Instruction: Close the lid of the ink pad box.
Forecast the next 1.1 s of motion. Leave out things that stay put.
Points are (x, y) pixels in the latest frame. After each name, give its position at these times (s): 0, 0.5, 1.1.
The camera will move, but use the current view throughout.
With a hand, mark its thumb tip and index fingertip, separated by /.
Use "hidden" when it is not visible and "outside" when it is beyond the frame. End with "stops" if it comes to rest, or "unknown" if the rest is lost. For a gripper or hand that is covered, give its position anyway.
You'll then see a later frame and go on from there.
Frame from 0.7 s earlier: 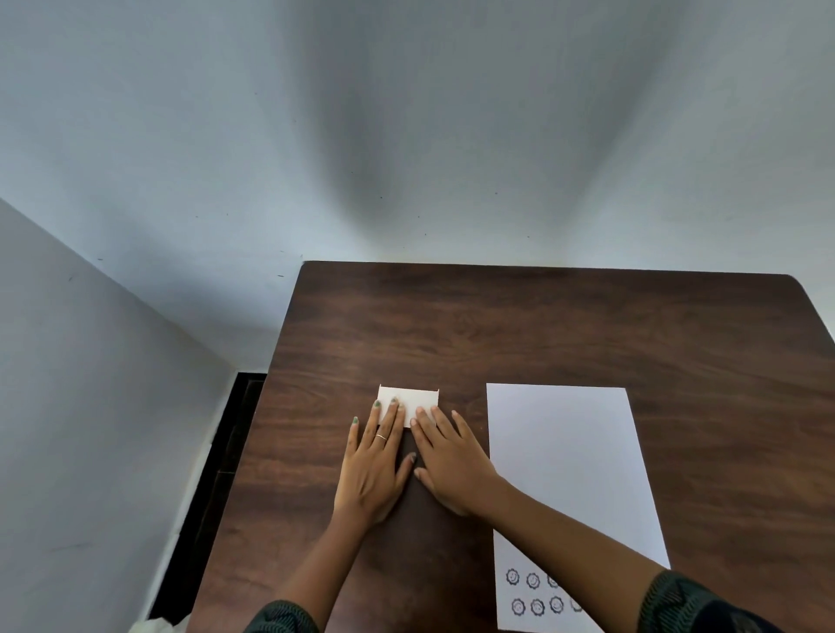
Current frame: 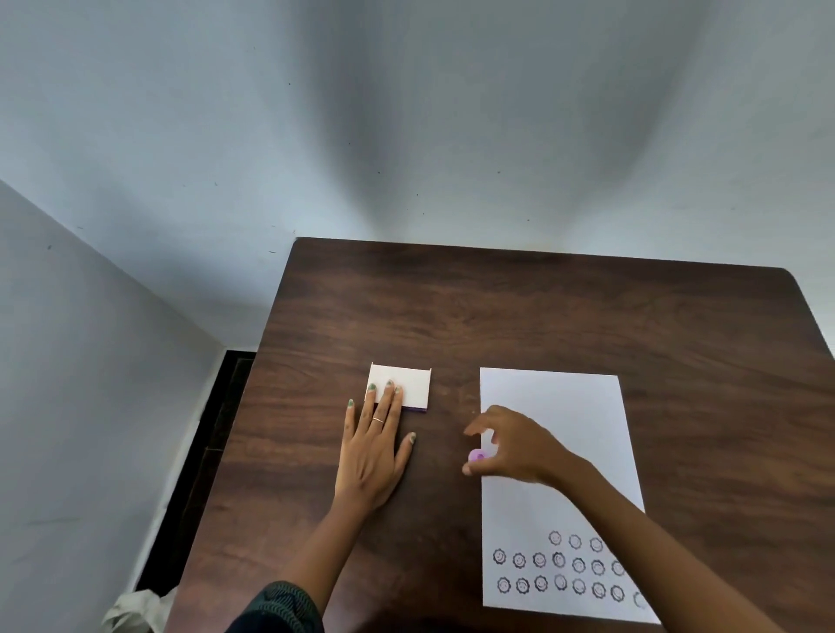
small pink round stamp: (476, 457) (464, 407) (458, 394)
left hand: (408, 433)/(394, 389) (412, 446)/(399, 402) (415, 449)/(402, 406)
right hand: (462, 462)/(469, 434) (463, 400)/(462, 405) (462, 396)/(472, 357)

